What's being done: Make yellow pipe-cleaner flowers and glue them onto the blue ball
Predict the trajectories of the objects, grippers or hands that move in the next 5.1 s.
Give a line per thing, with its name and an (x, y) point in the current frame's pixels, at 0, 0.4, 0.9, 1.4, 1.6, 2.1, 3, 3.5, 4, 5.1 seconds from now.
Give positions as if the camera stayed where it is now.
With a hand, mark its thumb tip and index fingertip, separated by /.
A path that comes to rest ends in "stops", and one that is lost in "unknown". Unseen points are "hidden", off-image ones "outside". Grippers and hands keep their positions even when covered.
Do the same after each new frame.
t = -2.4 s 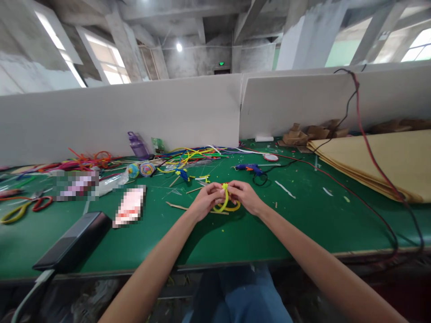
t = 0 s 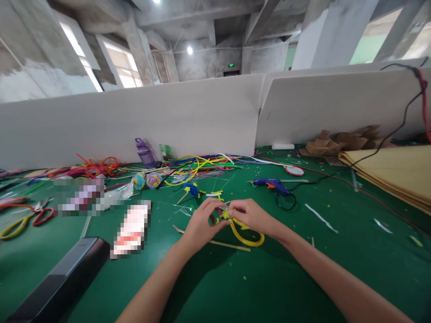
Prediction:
yellow pipe-cleaner flower: (226, 214) (224, 211) (226, 211) (222, 213) (224, 213) (205, 196) (201, 191) (204, 193) (210, 194) (216, 203)
yellow pipe-cleaner length: hidden hidden hidden hidden hidden (218, 206) (177, 184) (182, 191) (191, 194) (222, 186)
red and yellow scissors: (241, 228) (241, 228) (241, 228) (241, 228) (241, 228) (241, 228) (240, 203) (234, 211) (233, 212) (227, 210)
left hand: (228, 220)/(226, 211) (226, 213)/(227, 215) (228, 215)/(225, 214) (226, 217)/(226, 211) (224, 216)/(226, 211) (206, 199)/(206, 197) (202, 194)/(202, 196) (207, 197)/(207, 200) (211, 198)/(211, 202) (219, 204)/(218, 207)
right hand: (231, 213)/(233, 220) (229, 212)/(232, 221) (230, 211)/(230, 219) (228, 211)/(229, 219) (228, 210)/(229, 217) (235, 196)/(233, 200) (240, 209)/(239, 189) (231, 232)/(226, 194) (226, 221)/(224, 199) (228, 212)/(225, 196)

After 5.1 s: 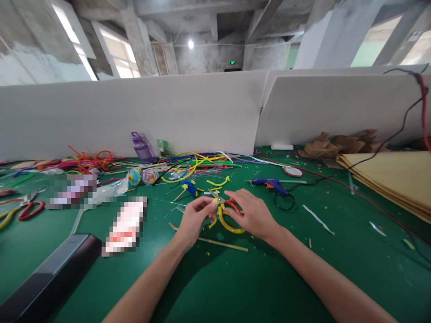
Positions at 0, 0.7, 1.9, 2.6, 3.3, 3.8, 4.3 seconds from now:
yellow pipe-cleaner flower: (215, 202) (222, 208) stops
left hand: (218, 203)/(217, 206) (225, 209)/(219, 214) (223, 207)/(220, 214) (227, 208)/(222, 217) stops
right hand: (227, 211)/(224, 195) (227, 214)/(222, 211) (227, 210)/(226, 209) (227, 206)/(232, 216) (229, 202)/(234, 214) (227, 205)/(228, 215) (226, 206)/(229, 215)

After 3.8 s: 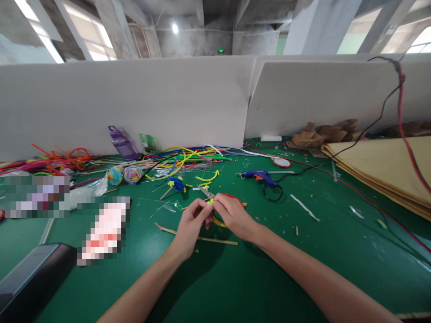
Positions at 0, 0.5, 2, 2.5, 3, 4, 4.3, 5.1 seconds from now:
yellow pipe-cleaner flower: (211, 202) (211, 204) (215, 214) (215, 214) (212, 210) (212, 206) (211, 210) (212, 210)
left hand: (212, 205)/(209, 214) (214, 206)/(212, 213) (213, 212)/(213, 222) (213, 213)/(213, 221) (211, 207)/(211, 216) (214, 209)/(211, 216) (215, 213)/(211, 222) (214, 213)/(212, 219)
right hand: (214, 202)/(216, 212) (214, 203)/(217, 211) (214, 207)/(223, 218) (214, 206)/(224, 217) (216, 213)/(217, 218) (216, 214)/(219, 220) (218, 214)/(213, 216) (220, 215)/(216, 222)

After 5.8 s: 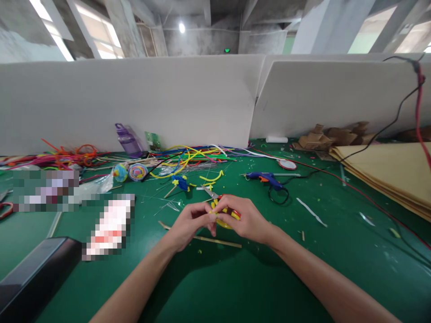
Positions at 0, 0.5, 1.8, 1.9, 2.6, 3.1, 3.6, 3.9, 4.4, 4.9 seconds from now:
right hand: (219, 216)/(215, 216) (218, 204)/(223, 217) (219, 212)/(225, 221) (218, 212)/(223, 223) (220, 213)/(222, 218) (223, 215)/(228, 222) (220, 214)/(222, 219) (222, 216)/(225, 221) (223, 205)/(226, 216) (217, 212)/(224, 224)

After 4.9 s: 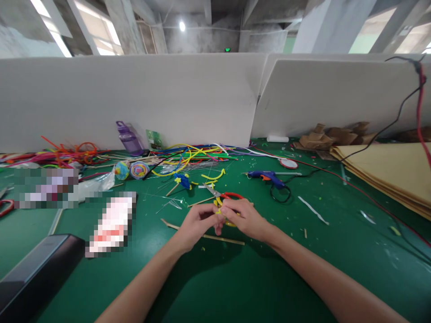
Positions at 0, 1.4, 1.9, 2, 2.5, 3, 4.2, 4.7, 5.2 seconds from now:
yellow pipe-cleaner flower: (220, 211) (222, 206) (221, 210) (221, 209) (221, 208) (220, 206) (220, 213) (220, 209) (231, 187)
left hand: (225, 216)/(223, 224) (226, 211)/(226, 215) (227, 218)/(225, 219) (226, 217)/(225, 218) (226, 214)/(225, 217) (220, 208)/(217, 218) (219, 206)/(218, 215) (219, 204)/(217, 214) (191, 187)/(183, 162)
right hand: (221, 209)/(228, 221) (224, 199)/(228, 211) (221, 203)/(225, 215) (222, 202)/(226, 214) (223, 202)/(225, 211) (221, 205)/(228, 217) (220, 216)/(225, 223) (220, 211)/(225, 219) (233, 189)/(234, 200)

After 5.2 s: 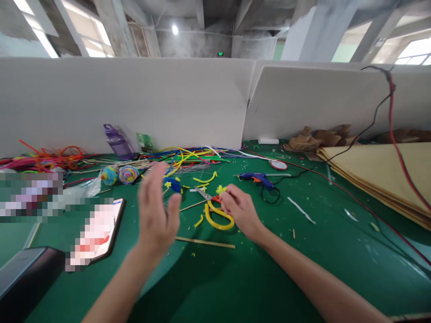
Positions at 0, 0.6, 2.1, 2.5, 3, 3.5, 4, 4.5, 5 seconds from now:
yellow pipe-cleaner flower: (221, 190) (237, 177) (196, 227) stops
blue pipe-cleaner ball with yellow flowers on a stick: (174, 185) (174, 185) (193, 189) (199, 193) (203, 201) stops
blue hot glue gun: (258, 179) (258, 179) (252, 176) (258, 160) (238, 166) (237, 169) (240, 167) stops
left hand: (178, 193)/(170, 167) (142, 167)/(126, 148) (193, 196)/(190, 196) (196, 198)/(195, 203) (200, 201)/(203, 203) (199, 200)/(202, 204) (199, 201)/(201, 204) (198, 201)/(201, 205) (198, 201)/(198, 208)
right hand: (222, 193)/(224, 203) (238, 180)/(235, 186) (249, 179)/(263, 178) (256, 166)/(263, 162) (240, 176)/(247, 165) (245, 175)/(247, 167) (247, 174)/(249, 167) (248, 175)/(248, 167) (250, 174)/(251, 166)

